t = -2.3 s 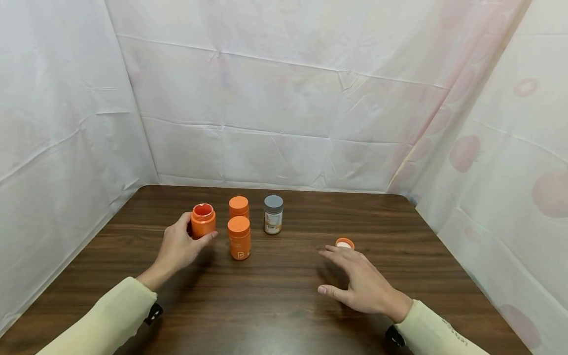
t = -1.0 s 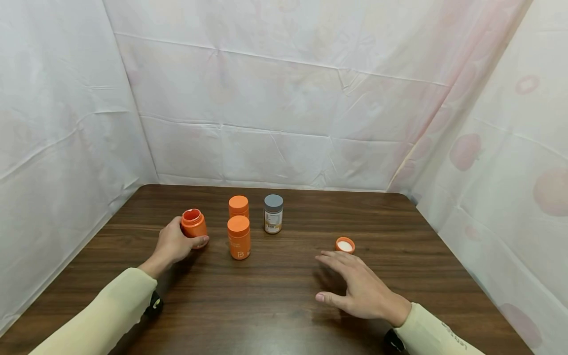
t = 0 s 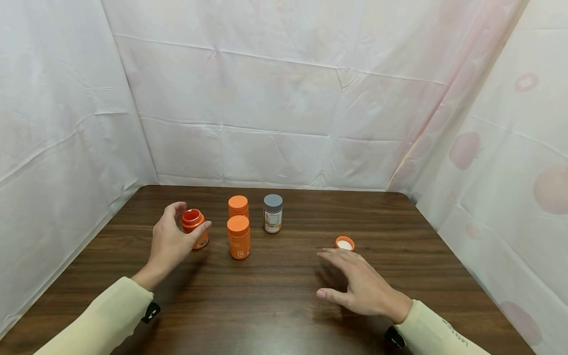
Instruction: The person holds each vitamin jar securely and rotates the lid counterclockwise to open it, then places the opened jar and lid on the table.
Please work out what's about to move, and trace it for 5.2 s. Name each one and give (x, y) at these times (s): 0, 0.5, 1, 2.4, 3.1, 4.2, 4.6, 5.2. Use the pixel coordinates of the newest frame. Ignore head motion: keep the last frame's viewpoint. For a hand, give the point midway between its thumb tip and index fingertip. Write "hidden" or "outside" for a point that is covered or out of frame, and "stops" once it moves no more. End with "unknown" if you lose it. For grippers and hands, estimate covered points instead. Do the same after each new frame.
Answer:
orange vitamin jar: (240, 244) (240, 244) (240, 244) (240, 241) (239, 242) (250, 247) (255, 250) (260, 256)
orange screw lid: (238, 224) (238, 224) (238, 224) (238, 225) (237, 225) (253, 230) (261, 235) (270, 242)
left hand: (192, 214) (196, 212) (214, 222) (235, 239) (239, 240) (252, 246) (257, 251) (264, 258)

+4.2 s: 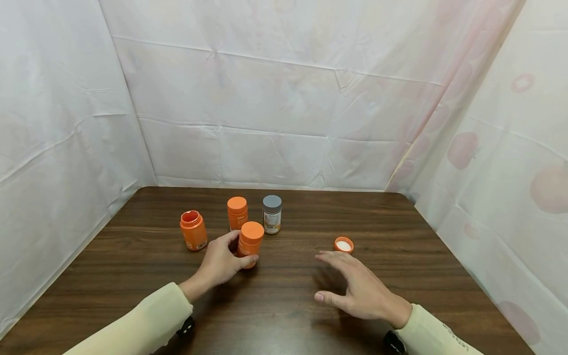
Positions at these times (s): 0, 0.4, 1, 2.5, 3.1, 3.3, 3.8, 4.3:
orange vitamin jar: (249, 248) (254, 251) (259, 257) (273, 269) (279, 276) stops
orange screw lid: (252, 231) (260, 236) (269, 243) (290, 259) (296, 266) (297, 269) stops
left hand: (251, 247) (256, 252) (264, 259) (280, 273) (285, 282) (285, 283) (286, 287) (287, 288)
right hand: (315, 278) (314, 276) (311, 273) (303, 268) (299, 269) (297, 270) (293, 273) (293, 277)

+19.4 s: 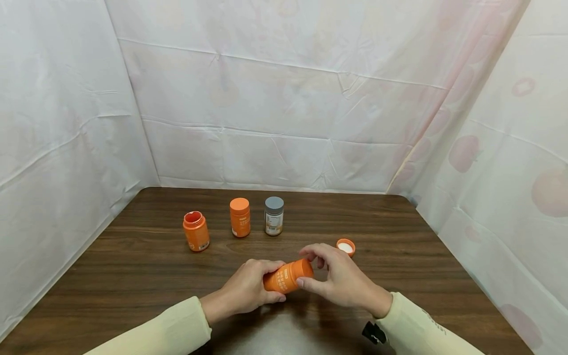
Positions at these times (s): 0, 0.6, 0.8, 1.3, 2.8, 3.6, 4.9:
orange screw lid: (304, 269) (303, 267) (304, 268) (304, 270) (324, 261) (334, 255) (364, 241)
right hand: (297, 271) (297, 271) (296, 273) (299, 276) (324, 266) (333, 259) (366, 245)

